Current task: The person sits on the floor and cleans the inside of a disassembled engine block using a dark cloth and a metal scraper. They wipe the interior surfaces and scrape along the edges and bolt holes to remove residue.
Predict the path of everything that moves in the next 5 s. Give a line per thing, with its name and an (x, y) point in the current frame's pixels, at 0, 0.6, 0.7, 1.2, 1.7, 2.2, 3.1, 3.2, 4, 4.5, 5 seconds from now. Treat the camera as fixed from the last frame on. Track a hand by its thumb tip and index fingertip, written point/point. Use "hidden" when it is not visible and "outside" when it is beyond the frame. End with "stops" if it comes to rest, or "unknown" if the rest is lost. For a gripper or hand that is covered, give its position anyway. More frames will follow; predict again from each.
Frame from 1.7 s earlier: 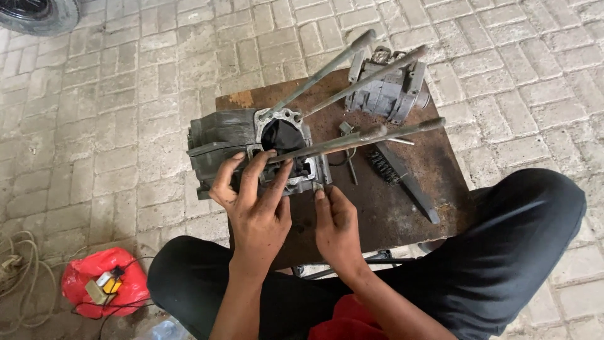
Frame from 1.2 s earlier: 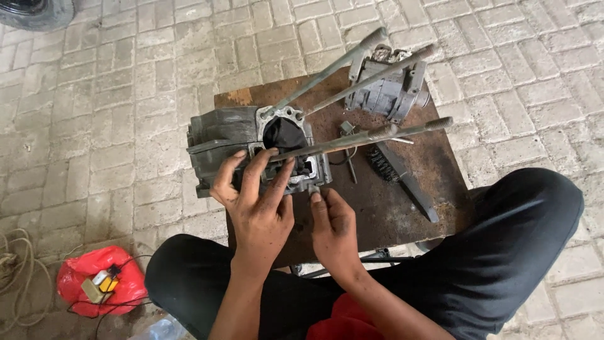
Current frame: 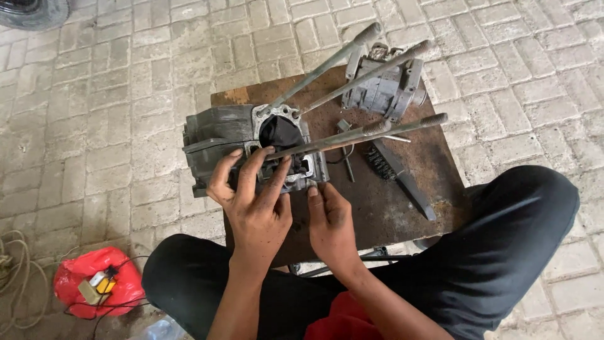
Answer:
flat metal scraper blade: (311, 185) (312, 183) (308, 184) (314, 181) (310, 183) (309, 184) hidden hidden (320, 196) (376, 178) (334, 198)
left hand: (278, 188)/(291, 161) (278, 189)/(293, 160) (279, 187)/(294, 160) (278, 186)/(294, 161) (278, 186)/(292, 161) (281, 188)/(292, 159) (291, 197)/(293, 171) (290, 198)/(294, 172) (282, 199)/(290, 174) (265, 182)/(267, 182) (272, 175)/(277, 169)
right hand: (311, 192)/(305, 204) (311, 190)/(308, 206) (306, 192)/(299, 203) (313, 187)/(306, 203) (312, 186)/(310, 205) (314, 187)/(311, 204) (332, 208)/(325, 190) (325, 205)/(316, 188) (330, 215)/(316, 199) (385, 187)/(371, 187) (313, 212)/(324, 201)

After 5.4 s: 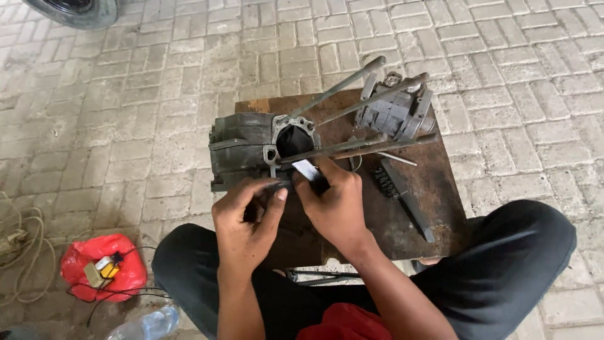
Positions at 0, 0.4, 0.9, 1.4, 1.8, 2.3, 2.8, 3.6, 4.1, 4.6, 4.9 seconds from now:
grey engine block with four long studs: (269, 154) (269, 154) (269, 154) (269, 154) (269, 154) (269, 154) (269, 154) (272, 153) (270, 151) (270, 140) (268, 139)
dark cloth: (295, 145) (334, 170) (321, 246) (316, 217) (324, 219) (272, 218) (283, 173) (291, 177) (288, 177) (282, 160) (283, 160)
flat metal scraper blade: (308, 171) (314, 184) (320, 199) (326, 213) (335, 222) (352, 197) (351, 185) (331, 187) (338, 189) (341, 168) (328, 157)
left hand: (284, 194)/(279, 183) (300, 220)/(289, 193) (332, 260)/(323, 233) (313, 250)/(327, 228) (324, 254)/(312, 276) (264, 222)/(270, 209) (292, 179)/(276, 155) (289, 199)/(294, 149) (301, 166)/(292, 148) (309, 150)/(288, 131) (306, 151)/(289, 130)
right hand: (302, 181)/(305, 175) (367, 204)/(371, 212) (344, 243)/(344, 237) (340, 241)/(332, 207) (340, 239)/(334, 237) (357, 212)/(353, 213) (348, 196)/(345, 204) (333, 194)/(322, 205) (342, 193)/(334, 213) (345, 176)/(344, 186) (336, 167)/(330, 160)

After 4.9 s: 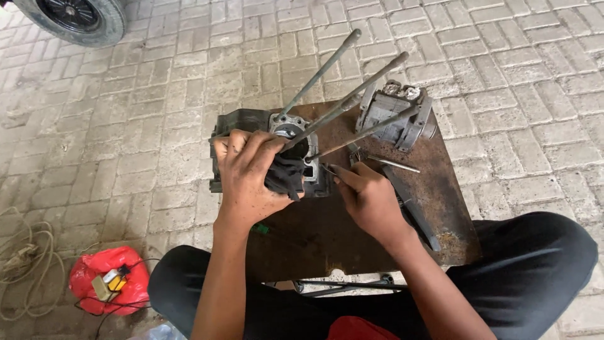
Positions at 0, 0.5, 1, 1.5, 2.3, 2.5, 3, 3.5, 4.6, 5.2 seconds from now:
grey engine block with four long studs: (270, 154) (269, 153) (265, 151) (265, 151) (261, 150) (263, 151) (257, 151) stops
flat metal scraper blade: (330, 169) (332, 165) (331, 162) (332, 180) (333, 183) (333, 174) (333, 182) (334, 167) (335, 176) (336, 176)
left hand: (309, 166)/(291, 146) (306, 166)/(291, 145) (314, 167)/(291, 146) (318, 169)/(291, 145) (314, 165)/(291, 143) (310, 165)/(290, 143) (306, 167)/(290, 141) (306, 169)/(290, 141) (302, 175)/(290, 144) (299, 173)/(289, 143)
right hand: (340, 179)/(333, 172) (344, 168)/(356, 181) (342, 166)/(329, 156) (337, 180)/(361, 197) (338, 181)/(353, 196) (342, 172)/(354, 186) (342, 182)/(362, 196) (340, 163)/(360, 181) (343, 177)/(358, 191) (342, 176)/(357, 189)

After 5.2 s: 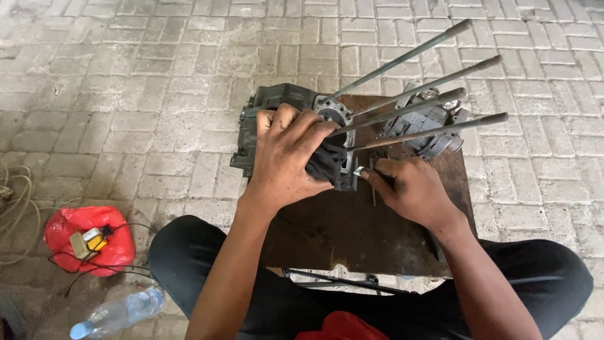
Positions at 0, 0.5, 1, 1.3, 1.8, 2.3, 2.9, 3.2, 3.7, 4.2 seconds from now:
dark cloth: (327, 163) (326, 163) (327, 164) (327, 163) (327, 163) (327, 163) (325, 165) (323, 180) (320, 185) (319, 185)
flat metal scraper blade: (361, 172) (364, 182) (363, 192) (363, 191) (364, 182) (363, 169) (377, 156) (372, 185) (358, 186) (352, 182)
left hand: (335, 162)/(337, 129) (338, 163)/(337, 128) (338, 163)/(336, 127) (340, 162)/(336, 128) (334, 165)/(337, 130) (339, 162)/(336, 129) (350, 172)/(342, 122) (348, 185)/(339, 148) (350, 186)/(353, 173) (348, 185)/(338, 173)
right hand: (369, 173)/(380, 189) (371, 179)/(380, 198) (373, 199)/(371, 192) (371, 199)/(372, 192) (373, 191)/(372, 182) (372, 178)/(370, 171) (387, 161)/(386, 178) (385, 191)/(380, 201) (373, 190)/(365, 187) (368, 181)/(366, 197)

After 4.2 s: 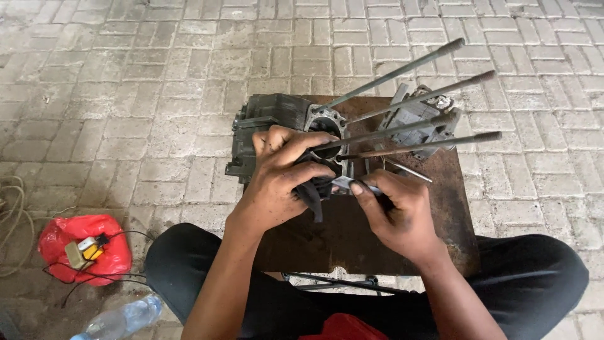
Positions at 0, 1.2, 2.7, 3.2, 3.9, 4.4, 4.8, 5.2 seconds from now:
flat metal scraper blade: (346, 183) (359, 166) (359, 180) stops
left hand: (343, 187)/(333, 175) (345, 175)/(329, 163) (344, 172)/(329, 161) (343, 168)/(328, 160) (343, 170)/(329, 161) stops
right hand: (362, 182)/(361, 199) (367, 165)/(376, 183) (367, 182)/(379, 198) (367, 184)/(374, 198) stops

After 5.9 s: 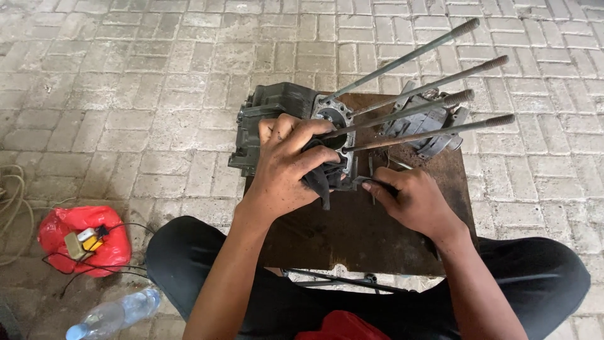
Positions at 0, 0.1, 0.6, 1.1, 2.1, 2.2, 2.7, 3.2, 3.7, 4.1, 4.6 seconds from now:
right hand: (372, 181)/(378, 193) (371, 183)/(378, 193) (370, 187)/(378, 200) (368, 187)/(380, 201) (370, 191)/(379, 202) (372, 188)/(379, 201) (369, 195)/(369, 187) (371, 200)/(367, 189) (371, 196)/(367, 185) (371, 190)/(368, 181) (370, 196)/(368, 186)

